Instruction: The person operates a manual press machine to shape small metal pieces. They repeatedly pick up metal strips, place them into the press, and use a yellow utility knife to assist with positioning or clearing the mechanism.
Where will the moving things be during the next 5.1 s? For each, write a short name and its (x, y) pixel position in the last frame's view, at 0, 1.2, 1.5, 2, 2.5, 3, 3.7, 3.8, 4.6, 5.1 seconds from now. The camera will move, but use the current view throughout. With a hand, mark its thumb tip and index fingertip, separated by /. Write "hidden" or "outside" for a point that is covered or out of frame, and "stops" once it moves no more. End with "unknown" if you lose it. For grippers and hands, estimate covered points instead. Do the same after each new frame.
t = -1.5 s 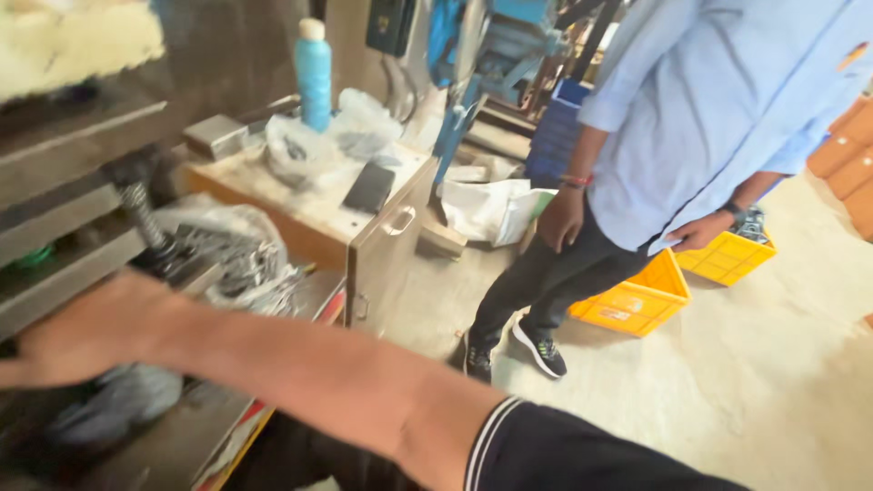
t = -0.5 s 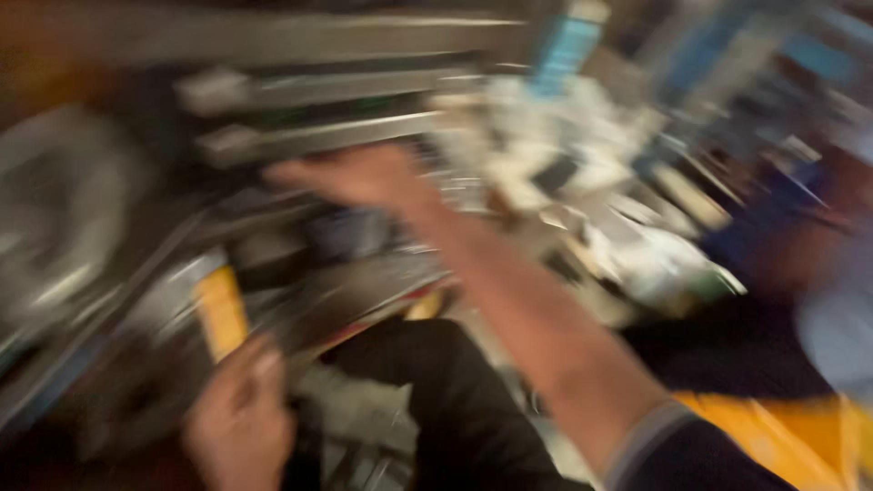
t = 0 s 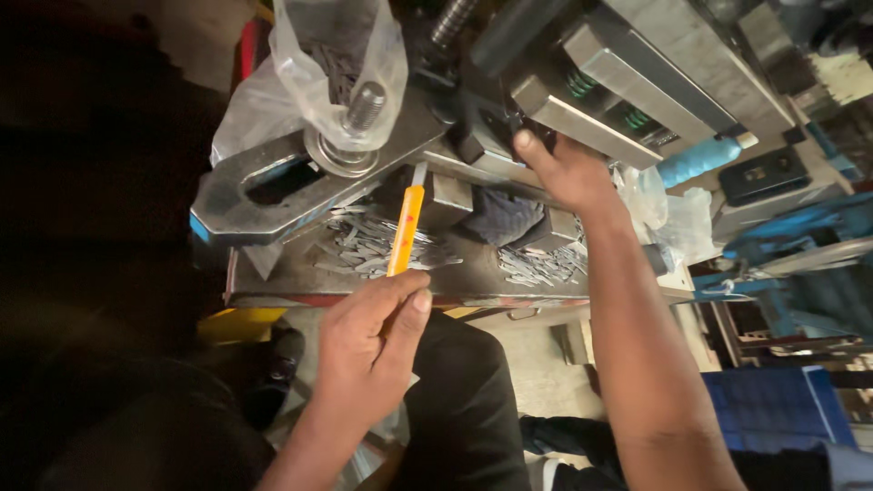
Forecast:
yellow utility knife: (404, 245) (394, 251) (394, 248) (386, 254) (383, 253) (408, 263) stops
left hand: (422, 295)/(420, 278) (424, 299)/(416, 280) (422, 300)/(417, 282) (417, 309)/(410, 288) (413, 308)/(404, 288) (414, 312)/(395, 262) (419, 308)/(394, 261) (416, 309)/(390, 261) (416, 310)/(396, 262) (420, 314)/(400, 265)
right hand: (520, 141)/(545, 103) (521, 187)/(562, 131) (505, 193)/(563, 129) (529, 183)/(571, 132) (522, 192)/(564, 128) (522, 198)/(570, 131) (522, 184)/(572, 126) (520, 184)/(576, 129) (539, 198)/(580, 149) (583, 187)/(588, 181)

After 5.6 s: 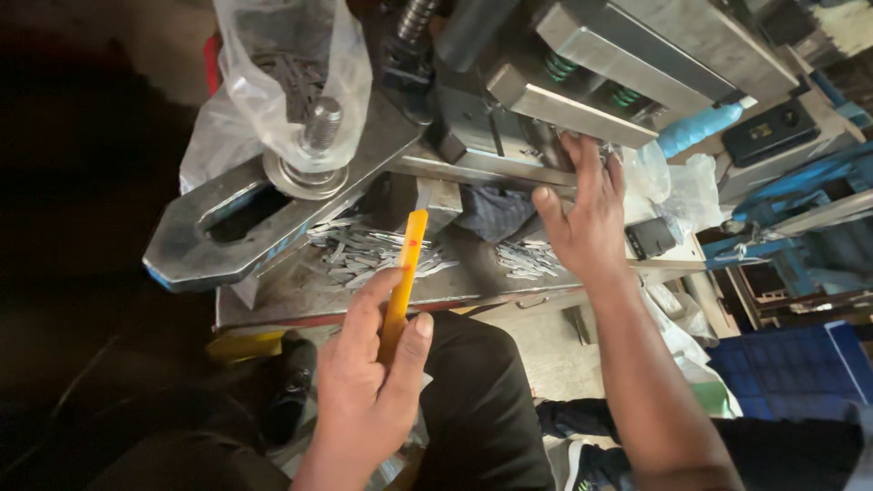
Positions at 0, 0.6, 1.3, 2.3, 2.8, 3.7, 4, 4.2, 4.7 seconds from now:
yellow utility knife: (405, 273) (405, 272) (405, 275) (335, 235) (341, 239) (337, 244) (338, 261) (337, 279) (368, 306)
left hand: (423, 323)/(398, 275) (423, 320)/(397, 273) (423, 322)/(398, 272) (351, 278)/(327, 254) (356, 277)/(336, 255) (349, 287)/(328, 264) (351, 304)/(329, 281) (346, 323)/(323, 300) (367, 344)/(342, 322)
right hand: (538, 190)/(588, 130) (531, 159)/(569, 111) (525, 147)/(555, 100) (554, 252)/(533, 267) (555, 248)/(541, 268) (534, 270)/(539, 288) (538, 276)/(542, 292) (544, 279)/(543, 293) (564, 286)/(557, 296)

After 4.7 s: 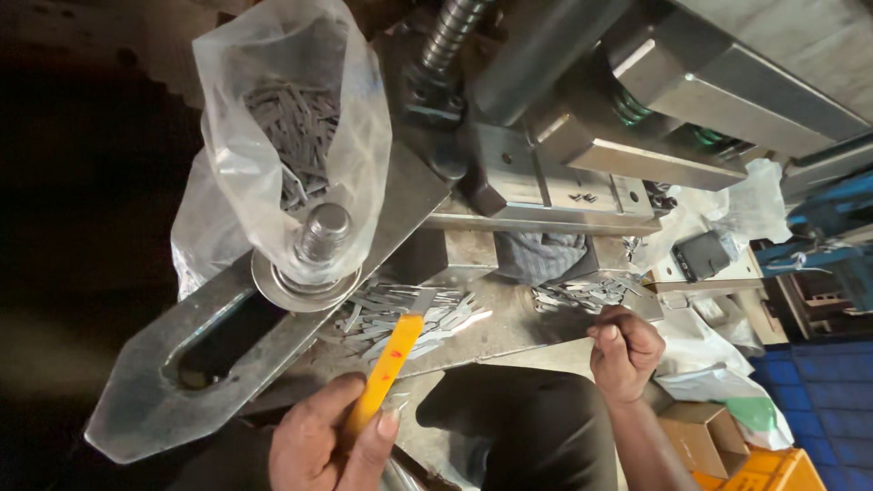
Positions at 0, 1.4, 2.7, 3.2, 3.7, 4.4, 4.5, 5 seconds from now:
yellow utility knife: (386, 368) (343, 306) (575, 209) (340, 427) (303, 455) (297, 446) (298, 441) (535, 199)
left hand: (384, 418)/(356, 388) (335, 357)/(320, 337) (555, 234)/(546, 224) (319, 473)/(318, 455) outside/(271, 488) (271, 490)/(275, 471) (285, 485)/(287, 465) (530, 211)/(514, 200)
right hand: (608, 327)/(599, 336) (552, 308)/(554, 320) (569, 331)/(575, 340) (578, 281)/(621, 198) (615, 239)/(620, 221) (685, 250)/(697, 240) (659, 278)/(668, 270) (608, 303)/(610, 291)

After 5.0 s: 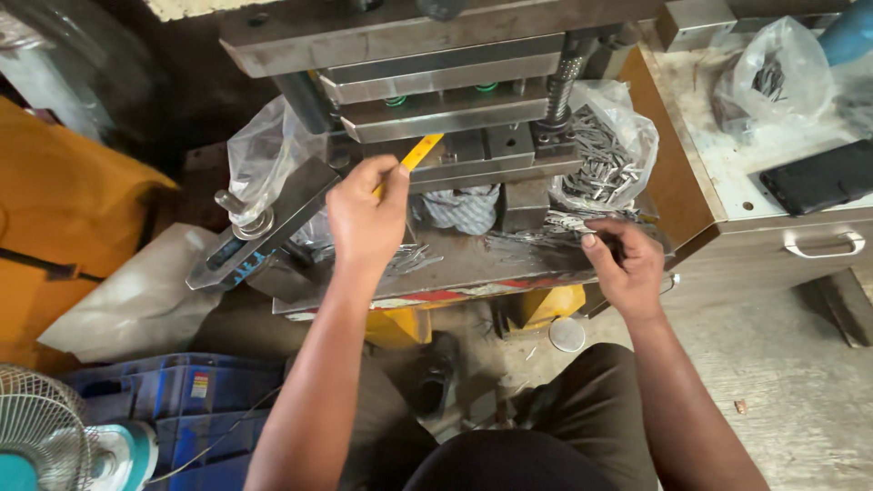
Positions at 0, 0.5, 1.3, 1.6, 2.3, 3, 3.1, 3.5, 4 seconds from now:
yellow utility knife: (411, 160) (421, 148) (429, 143) (449, 142) (464, 346) stops
left hand: (403, 168)/(396, 164) (412, 151)/(411, 149) (419, 144)/(422, 145) (441, 145)/(437, 143) (443, 351)/(444, 349) (445, 360)/(446, 357) stops
right hand: (587, 238)/(592, 226) (583, 240)/(589, 229) (579, 237)/(587, 230) (578, 237)/(586, 232) (487, 214)/(501, 156) (513, 164)/(503, 147) (515, 157)/(509, 150) (523, 159)/(525, 137) (480, 166)/(507, 103)

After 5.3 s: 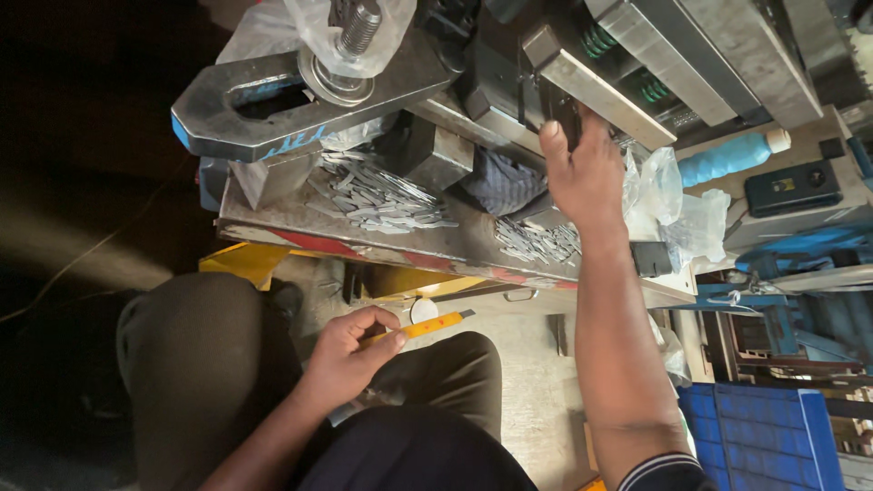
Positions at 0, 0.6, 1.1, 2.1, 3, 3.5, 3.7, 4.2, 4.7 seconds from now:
yellow utility knife: (420, 329) (419, 326) (410, 329) (413, 327) (397, 328) (398, 325) stops
small metal strip: hidden hidden hidden hidden (535, 284) (525, 282) (512, 280) (486, 236) (482, 241)
left hand: (406, 335)/(403, 329) (404, 333)/(402, 328) (387, 340)/(383, 335) (393, 340)/(389, 335) (376, 342)/(371, 335) (379, 338)/(375, 332) stops
right hand: (548, 128)/(581, 93) (543, 124)/(583, 96) (556, 241)/(569, 225) (526, 168)/(588, 102) (531, 287)/(539, 274) (516, 282)/(530, 267) (504, 284)/(519, 265) (491, 267)/(505, 248) (472, 269)/(484, 257)

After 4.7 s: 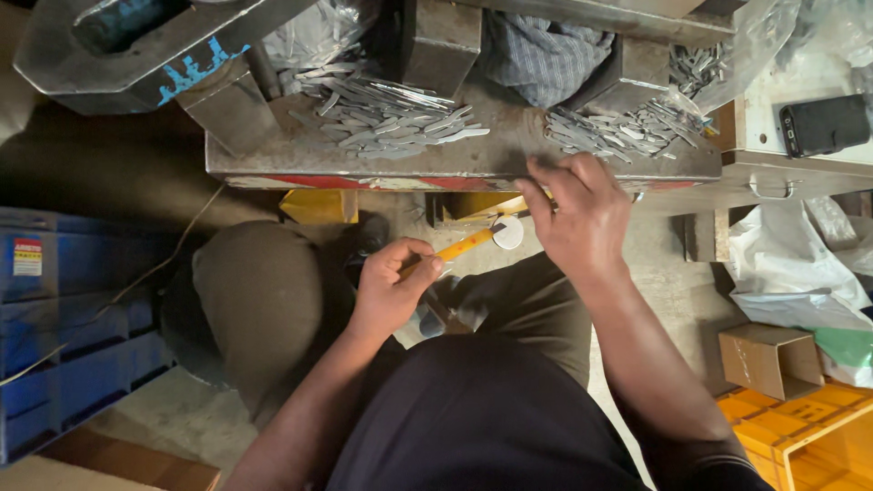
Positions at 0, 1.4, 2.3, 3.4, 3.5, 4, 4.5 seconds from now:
yellow utility knife: (457, 248) (455, 245) (459, 248) (459, 250) (456, 250) (422, 177) outside
left hand: (438, 264)/(434, 259) (443, 258)/(440, 251) (445, 262)/(444, 254) (445, 263)/(442, 256) (444, 262)/(441, 254) (398, 208)/(389, 200) outside
right hand: (520, 182)/(532, 164) outside outside outside outside (514, 33)/outside (487, 2)/outside

